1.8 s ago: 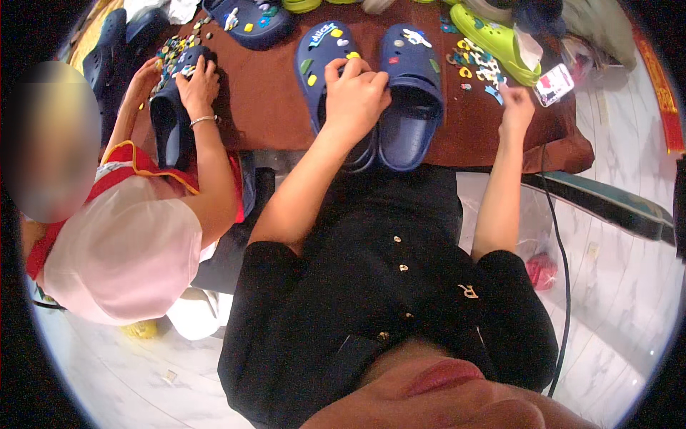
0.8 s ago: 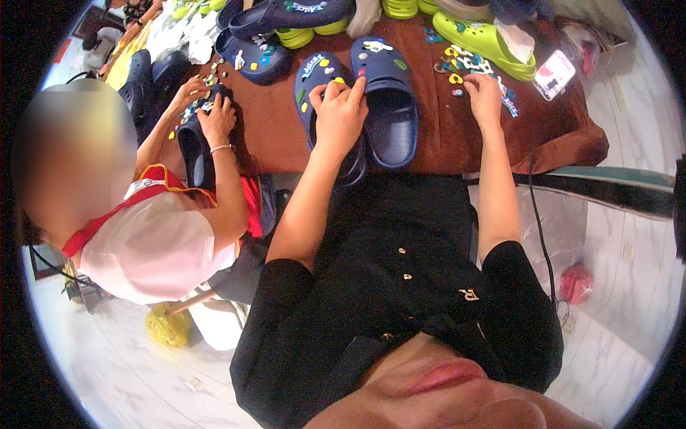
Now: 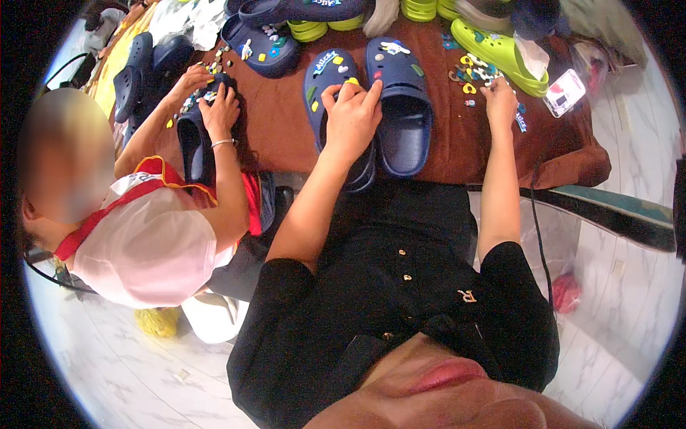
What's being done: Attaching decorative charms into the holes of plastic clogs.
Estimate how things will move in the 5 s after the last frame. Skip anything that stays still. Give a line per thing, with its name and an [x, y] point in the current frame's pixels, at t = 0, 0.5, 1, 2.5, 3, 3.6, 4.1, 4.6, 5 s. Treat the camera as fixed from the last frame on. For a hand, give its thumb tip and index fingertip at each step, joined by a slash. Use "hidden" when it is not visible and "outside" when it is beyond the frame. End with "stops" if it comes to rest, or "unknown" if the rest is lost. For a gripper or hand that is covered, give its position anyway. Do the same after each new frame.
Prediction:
small white oval charm: hidden [481, 89] [422, 71] [424, 84] [427, 83] [426, 84] [425, 85] hidden hidden
right hand: [485, 91]/[494, 88] [485, 93]/[485, 89] [425, 86]/[426, 83] [429, 85]/[430, 78] [416, 115]/[422, 86] [421, 91]/[422, 93] [424, 98]/[423, 92] [424, 94]/[419, 81] [423, 92]/[422, 76]

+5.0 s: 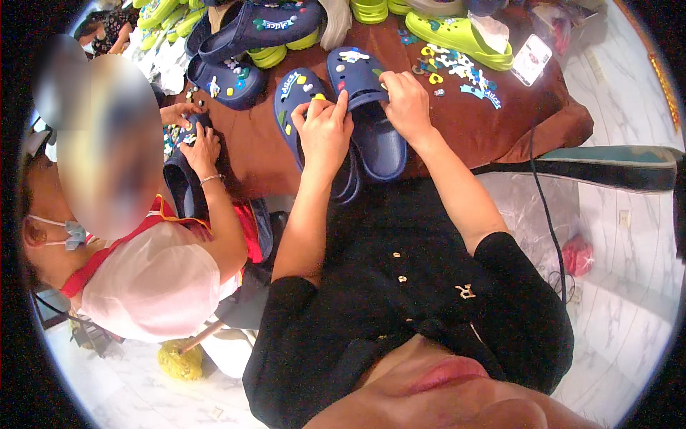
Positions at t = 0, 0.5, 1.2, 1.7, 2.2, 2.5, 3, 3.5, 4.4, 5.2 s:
right hand: [387, 97]/[383, 82] [392, 105]/[389, 87] [392, 106]/[391, 92] [524, 72]/[522, 69] [529, 74]/[538, 70] [528, 76]/[536, 70] [527, 80]/[528, 74] [516, 81]/[519, 73] [527, 86]/[534, 74] [513, 88]/[517, 77]

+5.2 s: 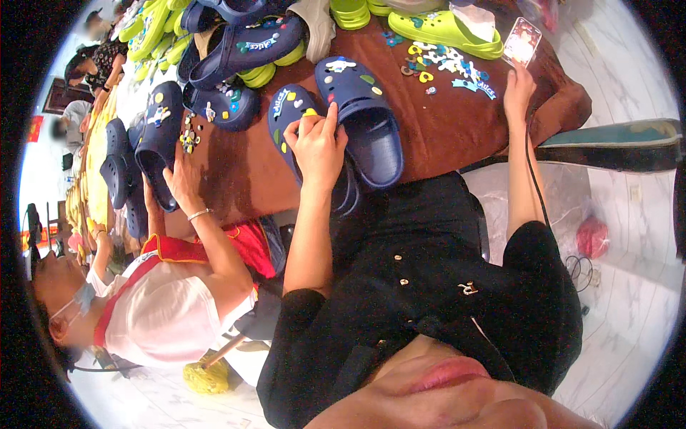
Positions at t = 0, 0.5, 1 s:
right hand: [511, 72]/[513, 60] [421, 100]/[427, 88] [433, 96]/[436, 88]

